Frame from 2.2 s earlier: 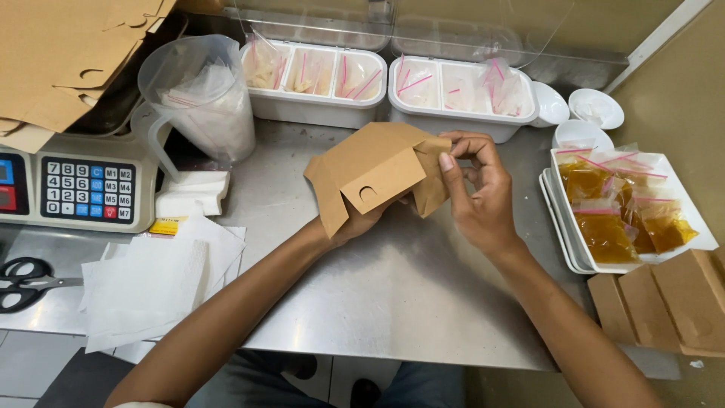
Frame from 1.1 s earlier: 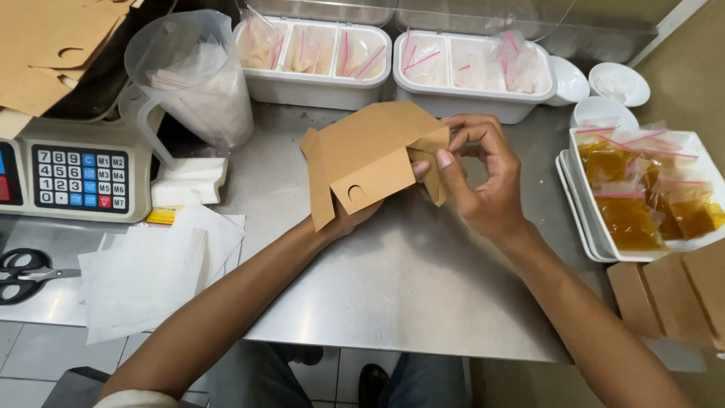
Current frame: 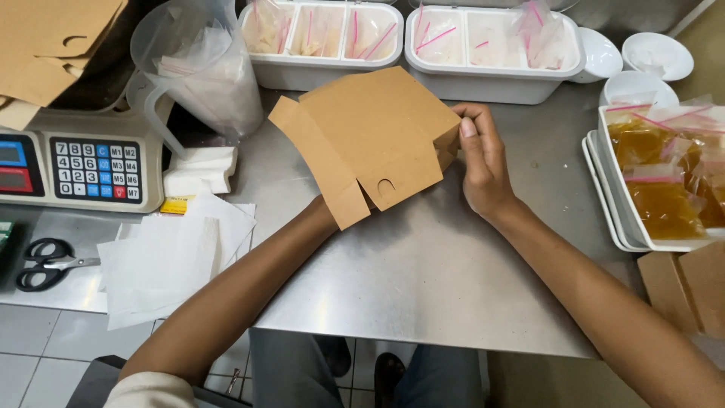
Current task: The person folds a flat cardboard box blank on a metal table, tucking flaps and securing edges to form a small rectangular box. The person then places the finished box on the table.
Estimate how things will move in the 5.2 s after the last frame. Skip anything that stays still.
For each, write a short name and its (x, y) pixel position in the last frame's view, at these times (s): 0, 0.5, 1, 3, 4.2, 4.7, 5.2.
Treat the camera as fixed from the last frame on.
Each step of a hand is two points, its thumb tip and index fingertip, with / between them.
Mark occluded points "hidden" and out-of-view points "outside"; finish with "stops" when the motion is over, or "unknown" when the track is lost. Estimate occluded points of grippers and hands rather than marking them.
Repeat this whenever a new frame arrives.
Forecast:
brown cardboard box: (369, 138) (372, 127) (367, 119) (405, 129) (395, 122) (390, 118) (402, 120)
left hand: (436, 118)/(432, 136) (421, 111)/(422, 132) (417, 115)/(422, 117) (423, 183)/(414, 169) (429, 172)/(399, 176) (411, 162)/(407, 152) (426, 175)/(415, 153)
right hand: (469, 124)/(449, 115) (471, 125)/(454, 98) (436, 144)/(459, 122) (344, 337)/(349, 343) unknown

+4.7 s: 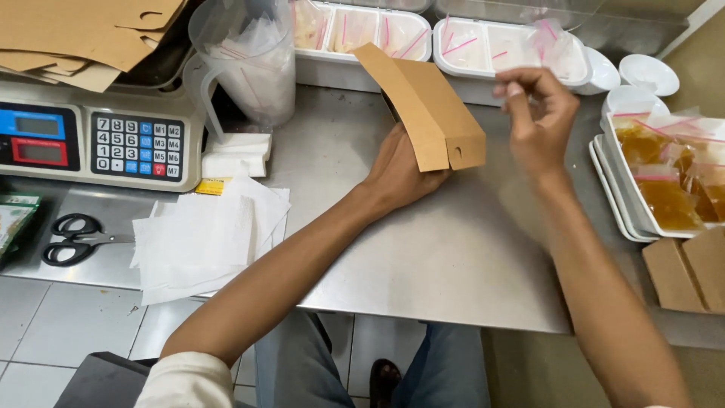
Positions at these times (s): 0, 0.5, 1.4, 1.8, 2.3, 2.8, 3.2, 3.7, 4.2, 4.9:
brown cardboard box: (428, 111) (436, 115) (443, 113) (447, 118) (456, 102) (446, 90) stops
left hand: (444, 153)/(443, 144) (462, 165)/(451, 144) (486, 170)/(465, 168) (470, 139)/(469, 153) (468, 127)/(468, 117) (465, 117)/(468, 113) (461, 108)/(456, 86) (461, 109)/(461, 99) (446, 96)/(445, 88) (469, 121)/(463, 111)
right hand: (511, 85)/(499, 76) (488, 106)/(478, 108) (486, 105)/(473, 109) (494, 103)/(481, 106) (501, 146)/(518, 119) (505, 118)/(512, 104) (498, 115)/(509, 102) (498, 120)/(512, 103) (502, 115)/(508, 110) (485, 113)/(491, 110)

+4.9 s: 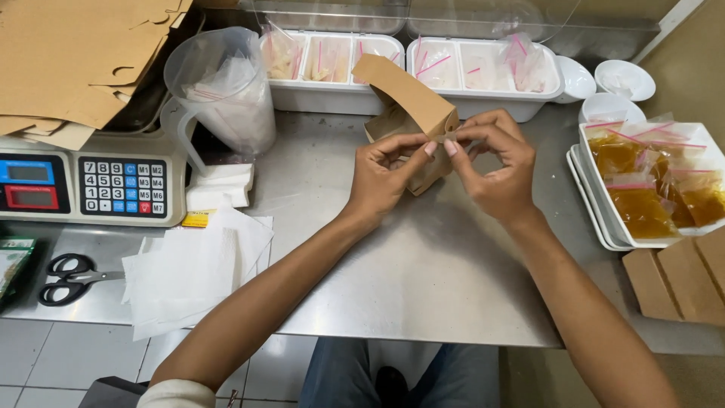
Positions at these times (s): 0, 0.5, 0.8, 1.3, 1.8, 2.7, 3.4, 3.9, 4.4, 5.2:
brown cardboard box: (412, 122) (414, 121) (413, 120) (409, 119) (409, 119) (454, 140) (462, 136) (464, 130) (466, 132) (472, 133)
left hand: (435, 147)/(429, 137) (435, 146)/(431, 137) (437, 146)/(432, 136) (433, 145)/(425, 133) (433, 145)/(427, 138) (387, 125)/(395, 108) (412, 139)/(418, 130) (420, 137)/(420, 125) (428, 144)/(427, 129) (430, 143)/(427, 129)
right hand: (449, 140)/(454, 136) (454, 138)/(460, 137) (450, 138)/(455, 136) (436, 146)/(441, 135) (426, 154)/(464, 127) (509, 118)/(526, 83) (444, 141)/(442, 145) (457, 129)/(461, 130) (447, 137)/(451, 139) (450, 140)/(452, 140)

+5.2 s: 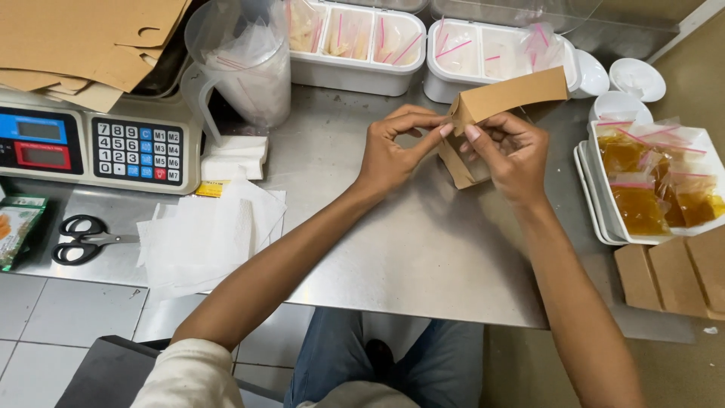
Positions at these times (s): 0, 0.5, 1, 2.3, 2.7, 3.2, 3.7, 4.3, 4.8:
brown cardboard box: (493, 122) (499, 122) (502, 123) (435, 126) (438, 133) (414, 145) (418, 140) (419, 137) (425, 137)
left hand: (452, 129)/(450, 116) (455, 131)/(455, 117) (455, 135)/(455, 121) (382, 82)/(386, 61) (410, 81)/(387, 62) (384, 66)/(378, 101) (388, 60)/(385, 86) (403, 93)/(385, 93) (395, 85)/(375, 83)
right hand: (469, 127)/(470, 127) (468, 125)/(471, 126) (463, 129)/(464, 127) (430, 161)/(423, 162) (402, 191)/(404, 194) (398, 215)/(405, 211) (395, 191)/(402, 198) (404, 176)/(405, 180) (411, 174)/(419, 174)

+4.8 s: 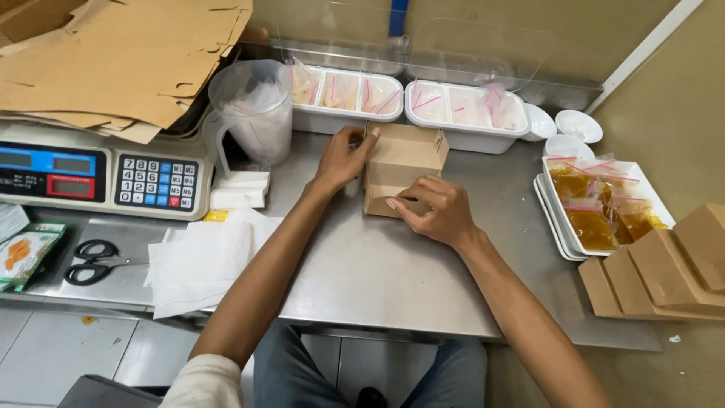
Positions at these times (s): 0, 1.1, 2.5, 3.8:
brown cardboard box: (403, 168) (365, 177) (386, 175) (385, 173)
left hand: (378, 129)/(362, 129) (371, 294)/(342, 229) (392, 272)/(358, 216) (388, 270)/(351, 224)
right hand: (394, 200)/(400, 199) (391, 203)/(393, 206) (405, 170)/(404, 147) (446, 159)/(443, 144)

